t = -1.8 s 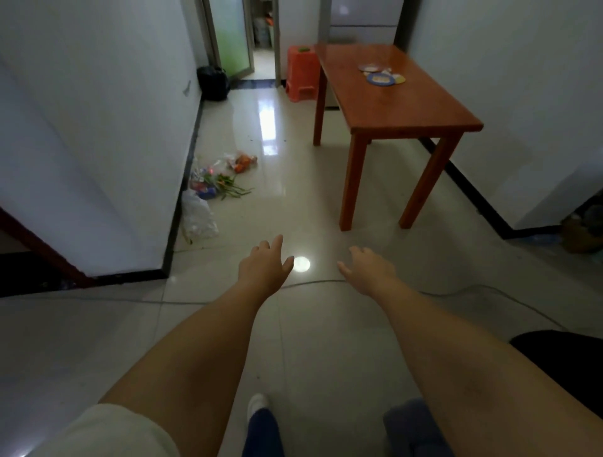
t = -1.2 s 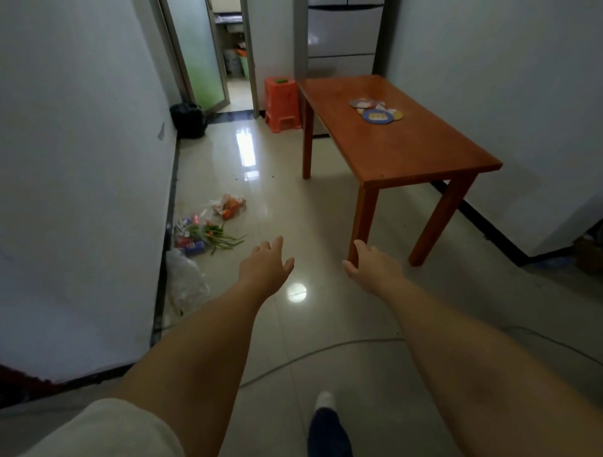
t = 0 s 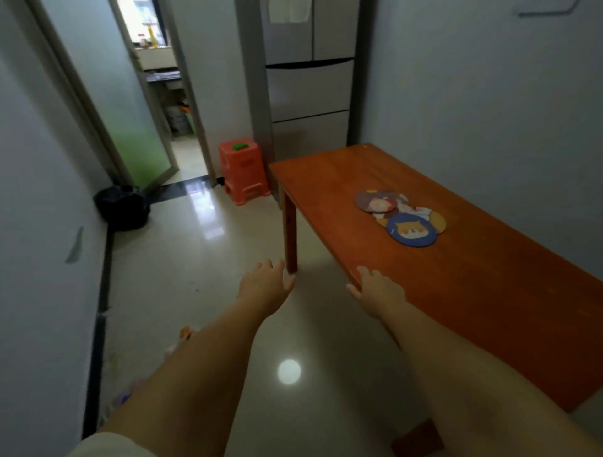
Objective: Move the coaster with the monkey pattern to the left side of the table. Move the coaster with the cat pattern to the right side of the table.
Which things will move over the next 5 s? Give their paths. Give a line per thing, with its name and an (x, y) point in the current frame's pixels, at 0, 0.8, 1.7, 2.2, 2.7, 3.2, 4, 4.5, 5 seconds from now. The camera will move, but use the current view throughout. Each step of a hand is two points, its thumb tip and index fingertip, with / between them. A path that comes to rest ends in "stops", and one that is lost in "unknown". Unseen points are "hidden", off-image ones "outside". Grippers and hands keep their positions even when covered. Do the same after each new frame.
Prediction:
purple coaster with pink monkey-like animal: (375, 202) (375, 202) (374, 206) (352, 178) (310, 176) (310, 183) stops
left hand: (294, 275)/(281, 263) (363, 195)/(359, 189) (360, 193)/(359, 197) (341, 172)/(338, 167) (305, 171)/(303, 173) (306, 176)/(307, 174) (367, 190)/(367, 189) (399, 217)/(399, 217) (397, 216)/(395, 208)
right hand: (348, 284)/(359, 269) (392, 206)/(405, 205) (391, 212)/(390, 213) (368, 184)/(369, 184) (322, 182)/(320, 177) (321, 185)/(328, 189) (393, 211)/(408, 213) (420, 238)/(436, 247) (431, 240)/(431, 240)

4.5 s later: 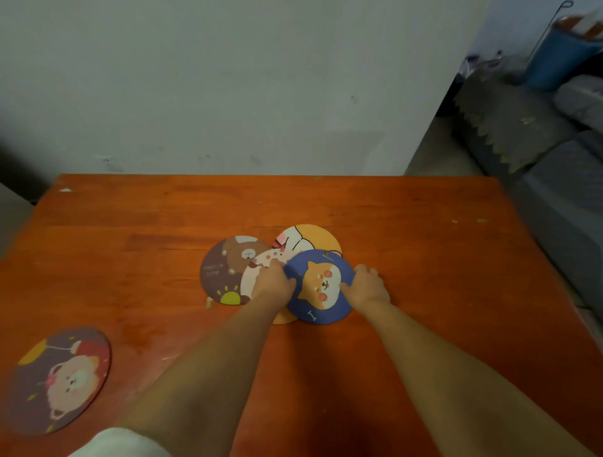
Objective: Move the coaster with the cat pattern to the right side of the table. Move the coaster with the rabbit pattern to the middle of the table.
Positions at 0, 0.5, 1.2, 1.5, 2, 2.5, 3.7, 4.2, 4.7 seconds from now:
blue coaster with shiba dog: (318, 286) (321, 286) (423, 361) (425, 377) stops
orange Meow cat coaster: (270, 283) (270, 283) (270, 283) (270, 283) (270, 283) (270, 283) (402, 300) outside outside
left hand: (288, 278)/(279, 272) (283, 278)/(281, 280) (385, 346)/(382, 351) (385, 363)/(384, 371) (358, 347)/(343, 340) (255, 289)/(245, 283) (362, 278)/(363, 285) (565, 350)/(589, 370) outside/(602, 286)
right hand: (341, 282)/(357, 270) (353, 272)/(354, 274) (454, 336)/(457, 339) (453, 354)/(455, 353) (442, 329)/(442, 314) (327, 280)/(329, 269) (443, 294)/(447, 301) outside outside

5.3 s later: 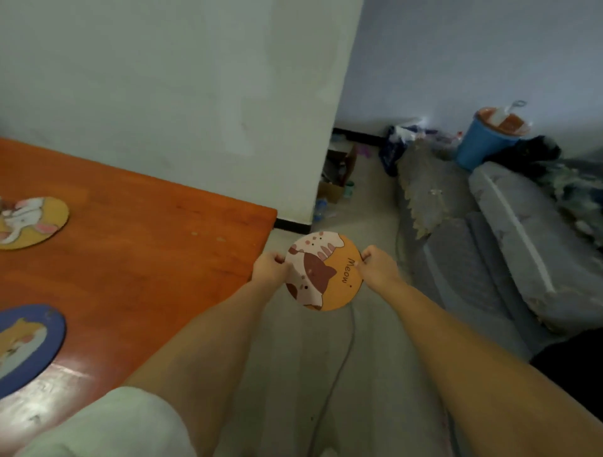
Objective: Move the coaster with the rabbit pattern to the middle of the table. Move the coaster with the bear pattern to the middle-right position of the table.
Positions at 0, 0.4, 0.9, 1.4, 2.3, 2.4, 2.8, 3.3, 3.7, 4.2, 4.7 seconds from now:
orange Meow cat coaster: (323, 270) (253, 256) (192, 279) (194, 293) (188, 291) stops
left hand: (286, 264)/(288, 264) (212, 271)/(218, 272) (158, 306)/(156, 304) (162, 322)/(150, 328) (175, 169)/(161, 176) (188, 158)/(176, 166) (190, 137)/(180, 145) (98, 154)/(92, 167) (50, 203)/(53, 216) (40, 239)/(49, 256) (58, 239)/(51, 226)
right hand: (358, 261)/(362, 264) (277, 237)/(280, 235) (206, 255)/(210, 250) (204, 269)/(204, 260) (210, 149)/(213, 150) (218, 137)/(220, 139) (215, 109)/(217, 114) (122, 112)/(125, 118) (56, 159)/(60, 165) (25, 208)/(32, 208) (17, 213)/(21, 209)

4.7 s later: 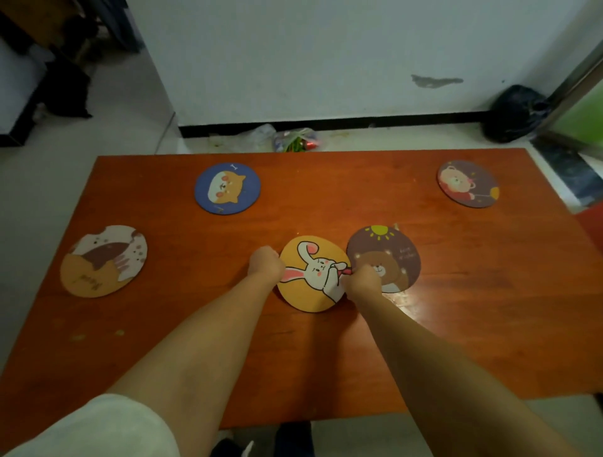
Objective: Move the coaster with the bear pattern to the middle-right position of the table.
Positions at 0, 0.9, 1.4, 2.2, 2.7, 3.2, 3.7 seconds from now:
yellow rabbit coaster: (314, 273) (214, 355) (217, 352) (209, 353) stops
brown bear coaster with sun: (383, 258) (383, 258) (383, 258) (383, 258) (378, 260) (413, 265) (525, 310)
left hand: (271, 262)/(280, 266) (166, 351)/(168, 353) (175, 339)/(169, 333) (341, 256)/(337, 259) (349, 251)/(338, 249) (372, 250)/(379, 252) (477, 295)/(495, 298)
right hand: (343, 277)/(347, 283) (255, 349)/(261, 348) (258, 345)/(274, 331) (416, 261)/(417, 260) (408, 249)/(412, 251) (441, 250)/(445, 251) (546, 295)/(557, 292)

